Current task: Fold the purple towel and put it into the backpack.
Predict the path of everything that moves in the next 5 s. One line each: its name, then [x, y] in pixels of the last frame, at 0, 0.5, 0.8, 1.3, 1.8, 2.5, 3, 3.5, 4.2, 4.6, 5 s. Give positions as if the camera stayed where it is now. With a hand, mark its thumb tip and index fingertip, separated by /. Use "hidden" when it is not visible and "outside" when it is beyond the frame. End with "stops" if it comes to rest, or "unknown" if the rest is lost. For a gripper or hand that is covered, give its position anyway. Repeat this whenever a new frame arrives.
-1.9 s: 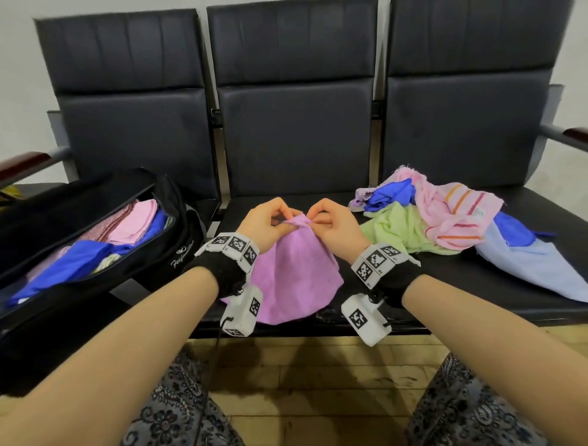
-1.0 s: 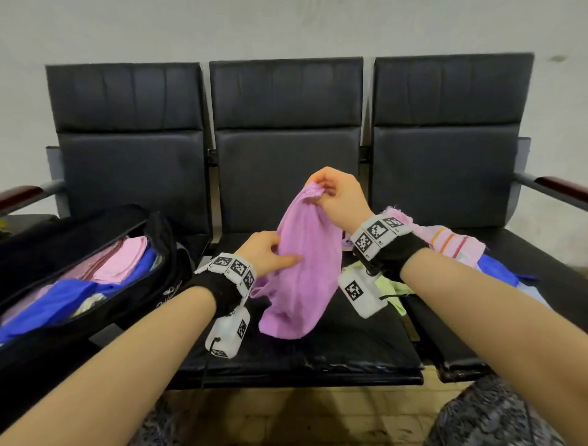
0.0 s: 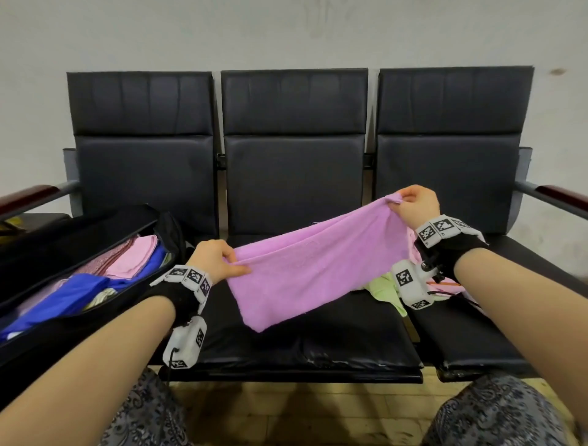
plain purple towel: [317, 262] [305, 263] [296, 268] [290, 276] [280, 282] [289, 311] [280, 316] [317, 305] [313, 305] [318, 312] [306, 306]
left hand: [249, 271]/[230, 269] [231, 243]/[214, 248] [218, 245]/[211, 246] [214, 246]/[210, 239] [203, 250]/[197, 246] [216, 315]/[211, 322] [216, 324]/[201, 318] [314, 282]/[314, 276] [353, 332]/[357, 325] [304, 322]/[270, 317] unknown
right hand: [393, 202]/[394, 199] [393, 230]/[388, 223] [387, 238]/[383, 228] [369, 252]/[369, 246] [364, 247]/[357, 244] [360, 310]/[360, 318] [347, 324]/[359, 316] [345, 325]/[361, 313] [351, 312]/[352, 317] [347, 321]/[357, 313] unknown

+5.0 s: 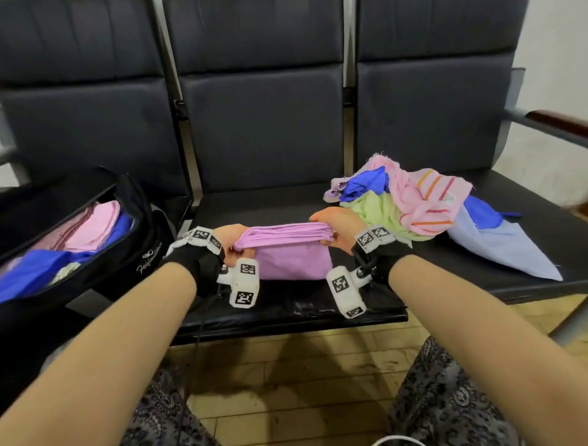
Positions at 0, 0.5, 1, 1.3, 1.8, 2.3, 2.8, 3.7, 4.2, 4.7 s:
plain purple towel: [289, 259] [270, 253] [248, 267] [256, 263] [252, 260] [252, 261] [256, 262] [264, 276] [277, 281] [275, 278]

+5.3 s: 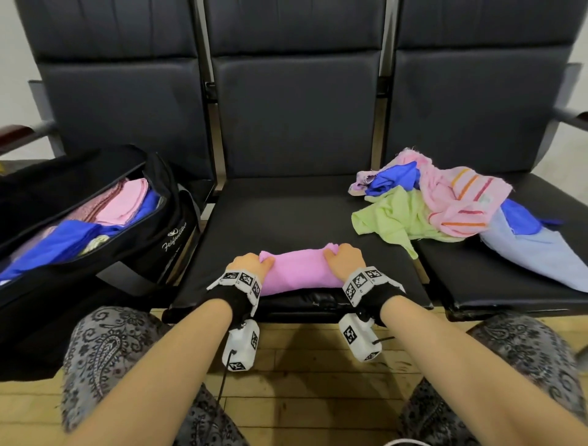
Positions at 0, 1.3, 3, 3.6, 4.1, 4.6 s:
plain purple towel: [299, 270] [283, 277] [118, 184] [100, 187] [106, 227] [72, 249]
black backpack: [94, 244] [94, 244] [94, 244] [94, 244] [79, 259] [78, 257]
left hand: [262, 257]/[256, 272] [267, 254]/[255, 269] [87, 183]/[78, 179] [73, 215]/[71, 224] [73, 280]/[82, 277] [77, 305]/[111, 299]
right hand: [332, 246]/[336, 254] [284, 258]/[291, 263] [114, 176]/[122, 173] [107, 170]/[109, 151] [112, 214]/[104, 210] [86, 239]/[69, 233]

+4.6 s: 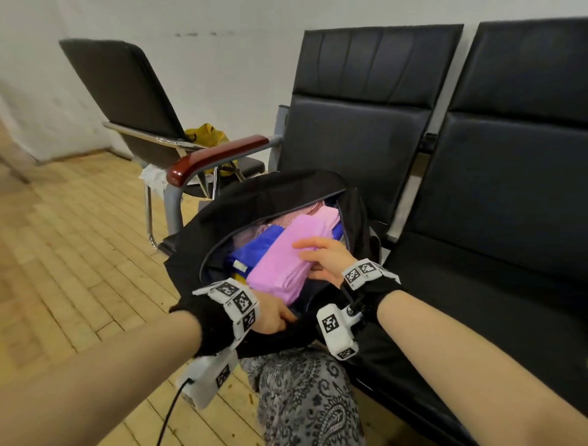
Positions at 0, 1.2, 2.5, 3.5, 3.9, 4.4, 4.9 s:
plain purple towel: [285, 259] [313, 259] stops
purple patterned fringed towel: outside outside outside [559, 304] [573, 300] outside [512, 429]
black backpack: [271, 257] [270, 253] [274, 239] stops
left hand: [283, 320]/[302, 323] [276, 265]/[287, 261] [529, 318]/[535, 317] [579, 279]/[562, 273] [540, 198]/[533, 211] [570, 189]/[549, 202] [465, 370]/[461, 380]
right hand: [300, 258]/[292, 249] [432, 244]/[415, 231] outside outside outside outside outside

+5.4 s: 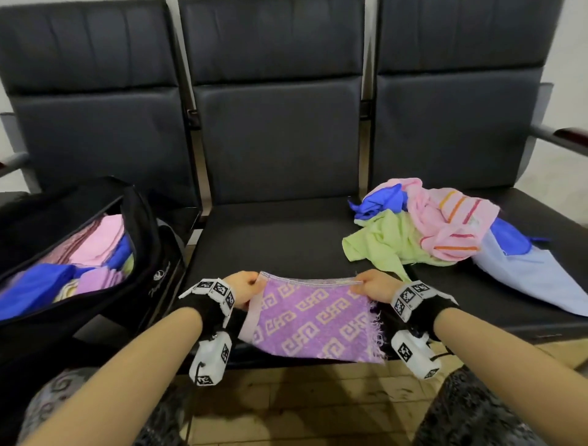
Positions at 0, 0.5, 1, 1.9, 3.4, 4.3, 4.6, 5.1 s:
purple patterned fringed towel: [314, 317] [314, 298] [315, 301] [303, 294] [268, 304] [313, 290] [320, 290] [317, 285]
left hand: [265, 282]/[264, 290] [261, 287]/[252, 293] [263, 310]/[261, 306] [294, 316]/[285, 297] [267, 279]/[264, 279] [317, 321]/[309, 293] [316, 320]/[313, 299] [318, 323]/[314, 292]
right hand: [350, 291]/[359, 297] [357, 273]/[364, 278] [348, 275]/[354, 264] [318, 308]/[333, 288] [276, 267]/[257, 290] [328, 280]/[324, 268] [338, 281]/[342, 283] [341, 277]/[345, 280]

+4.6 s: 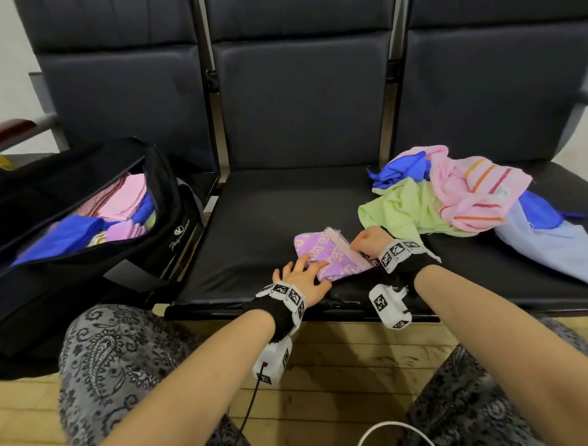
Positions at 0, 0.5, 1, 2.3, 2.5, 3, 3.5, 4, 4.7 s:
purple patterned fringed towel: [333, 254] [331, 249] [334, 247] [326, 227] [319, 222] [322, 236] [303, 227] [307, 234] [307, 239]
left hand: [328, 281]/[326, 261] [329, 284]/[327, 255] [329, 275]/[322, 265] [295, 211]/[281, 241] [289, 205]/[268, 237] [317, 239]/[320, 224] [295, 214]/[298, 214] [281, 218]/[288, 222] [275, 228]/[284, 225]
right hand: [351, 246]/[355, 250] [355, 243]/[358, 245] [358, 254]/[346, 247] [354, 171]/[360, 189] [353, 169]/[358, 187] [335, 182]/[344, 195] [340, 188]/[308, 224] [322, 222]/[321, 219] [349, 235]/[328, 231]

